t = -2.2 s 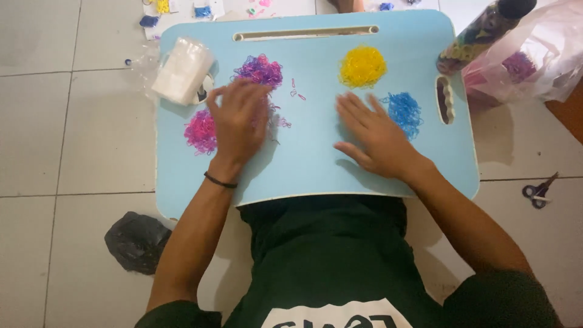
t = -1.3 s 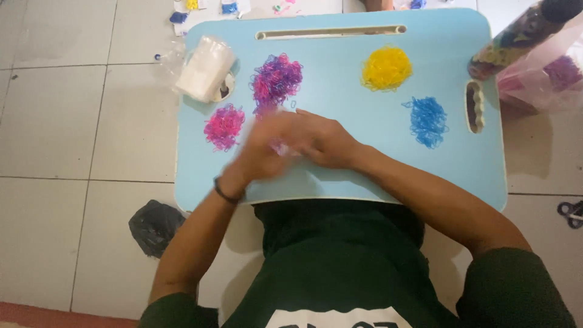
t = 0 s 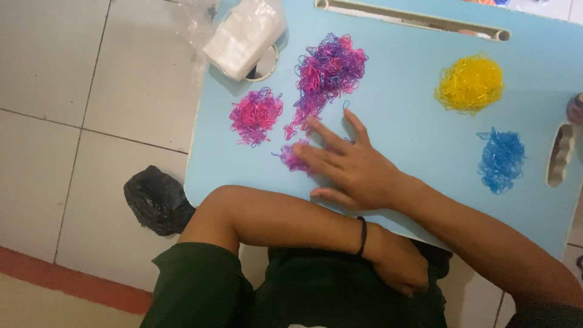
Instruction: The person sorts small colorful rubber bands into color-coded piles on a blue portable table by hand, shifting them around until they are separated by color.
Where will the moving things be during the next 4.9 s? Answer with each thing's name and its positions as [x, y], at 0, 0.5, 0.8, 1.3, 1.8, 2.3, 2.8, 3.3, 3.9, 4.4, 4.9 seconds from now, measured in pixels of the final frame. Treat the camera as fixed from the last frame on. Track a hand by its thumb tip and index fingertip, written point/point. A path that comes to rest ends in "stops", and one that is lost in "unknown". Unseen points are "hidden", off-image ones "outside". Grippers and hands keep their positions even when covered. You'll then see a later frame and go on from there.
right hand: [313, 194]/[296, 153] [321, 165]/[311, 144] [325, 161]/[315, 141] [362, 142]/[364, 143] [390, 138]/[377, 124] [395, 164]/[377, 141] [402, 166]/[391, 157] [398, 167]/[384, 153] [387, 140]/[377, 119] [319, 90]/[321, 80] [310, 84]/[320, 79]

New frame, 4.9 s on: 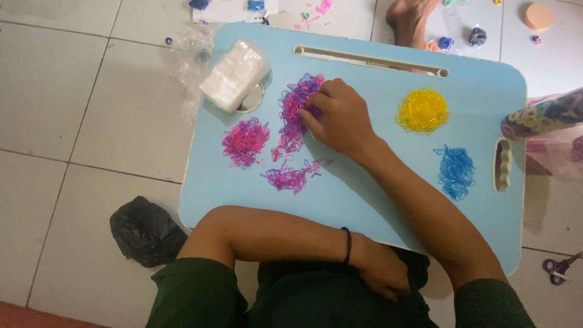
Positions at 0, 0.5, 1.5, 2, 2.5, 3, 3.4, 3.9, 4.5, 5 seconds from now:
small clump of pink and purple rubber bands: [288, 178] [288, 178] [288, 178] [276, 150] hidden hidden hidden [290, 143] [280, 141] [280, 142]
left hand: [393, 299]/[388, 296] [393, 301]/[387, 299] [392, 228]/[403, 221] [278, 166]/[290, 158] [291, 157]/[295, 148] [290, 153]/[291, 138] [299, 163]/[305, 144] [299, 158]/[303, 139] [302, 158]/[303, 139] [302, 161]/[303, 141]
right hand: [301, 111]/[309, 107] [333, 118]/[336, 117] [373, 157]/[369, 140] [369, 153]/[363, 140] [364, 151]/[360, 139] [364, 152]/[360, 139] [364, 152]/[359, 138] [365, 152]/[360, 139] [363, 153]/[359, 140] [323, 196]/[318, 160]

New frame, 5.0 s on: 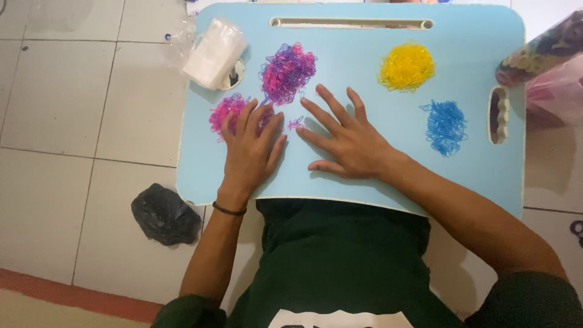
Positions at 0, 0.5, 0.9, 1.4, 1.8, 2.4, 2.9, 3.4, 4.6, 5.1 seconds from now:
left hand: [286, 136]/[284, 116] [288, 137]/[290, 118] [293, 144]/[299, 134] [288, 140]/[291, 131] [287, 145]/[293, 138] [285, 147]/[292, 139] [295, 152]/[305, 141] [290, 142]/[300, 126] [297, 145]/[304, 120] [296, 145]/[297, 132]
right hand: [307, 166]/[299, 132] [317, 138]/[319, 124] [313, 160]/[302, 129] [314, 166]/[299, 135] [314, 169]/[296, 135] [312, 165]/[310, 138] [313, 159]/[305, 127] [311, 165]/[300, 138] [315, 146]/[311, 118] [313, 155]/[307, 123]

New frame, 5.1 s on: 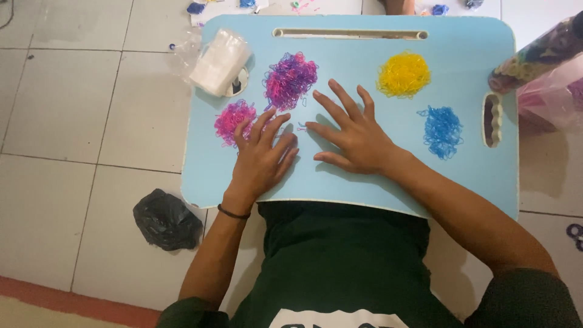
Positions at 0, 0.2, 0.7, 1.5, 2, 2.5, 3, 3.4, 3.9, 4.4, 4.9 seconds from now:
mixed purple, pink and blue rubber band pile: [290, 80] [290, 80] [290, 80] [290, 80] [290, 80] [290, 80] [290, 80] [290, 80] [290, 80] [288, 84] [293, 97]
small clump of pink and purple rubber bands: hidden hidden hidden hidden hidden [270, 137] [268, 135] [264, 132] [255, 150] stops
left hand: [297, 149]/[297, 137] [294, 147]/[297, 133] [286, 140]/[283, 129] [281, 139]/[280, 128] [282, 141]/[284, 130] [280, 141]/[283, 129] [280, 140]/[283, 130] [279, 134]/[283, 123] [278, 60]/[280, 47] [275, 76]/[288, 57] [282, 86]/[289, 59]
right hand: [313, 158]/[307, 128] [312, 160]/[301, 128] [303, 141]/[297, 115] [330, 154]/[324, 129] [399, 155]/[389, 145] [391, 173]/[385, 141] [400, 141]/[416, 96] [413, 129]/[416, 108] [397, 137]/[399, 112] [287, 113]/[282, 80] [308, 152]/[295, 121]

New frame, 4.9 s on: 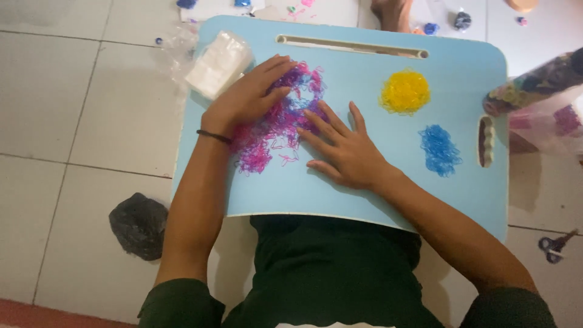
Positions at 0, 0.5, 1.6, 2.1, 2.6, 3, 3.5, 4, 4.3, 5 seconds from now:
mixed purple, pink and blue rubber band pile: [296, 105] [298, 107] [295, 111] [294, 110] [291, 112] stops
left hand: [286, 93]/[294, 65] [294, 96]/[298, 60] [291, 98]/[294, 59] [298, 107]/[296, 61] [295, 112]/[297, 64] [297, 118]/[298, 62] [291, 116]/[293, 62] [290, 114]/[293, 62] [294, 115]/[293, 62] [302, 146]/[315, 80]
right hand: [309, 163]/[297, 130] [314, 150]/[309, 113] [313, 141]/[317, 109] [310, 138]/[309, 98] [304, 133]/[301, 102] [303, 129]/[301, 107] [306, 129]/[307, 111] [328, 124]/[311, 127] [337, 118]/[327, 118] [329, 138]/[323, 115]

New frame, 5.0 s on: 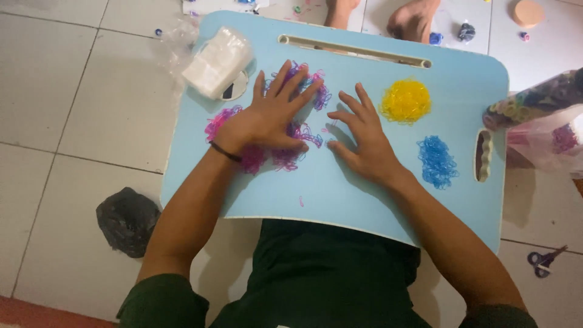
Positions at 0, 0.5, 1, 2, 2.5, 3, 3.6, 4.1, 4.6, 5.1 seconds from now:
left hand: [301, 150]/[318, 85] [305, 143]/[315, 84] [310, 141]/[319, 86] [306, 147]/[320, 93] [294, 151]/[314, 94] [299, 150]/[316, 93] [306, 158]/[327, 103] [303, 153]/[327, 103] [300, 154]/[324, 101] [313, 154]/[332, 103]
right hand: [329, 143]/[325, 120] [333, 142]/[326, 136] [327, 158]/[320, 156] [317, 171]/[318, 168] [304, 179]/[299, 152] [305, 179]/[301, 157] [311, 172]/[309, 160] [312, 172]/[307, 160] [314, 167]/[311, 155] [334, 157]/[324, 154]

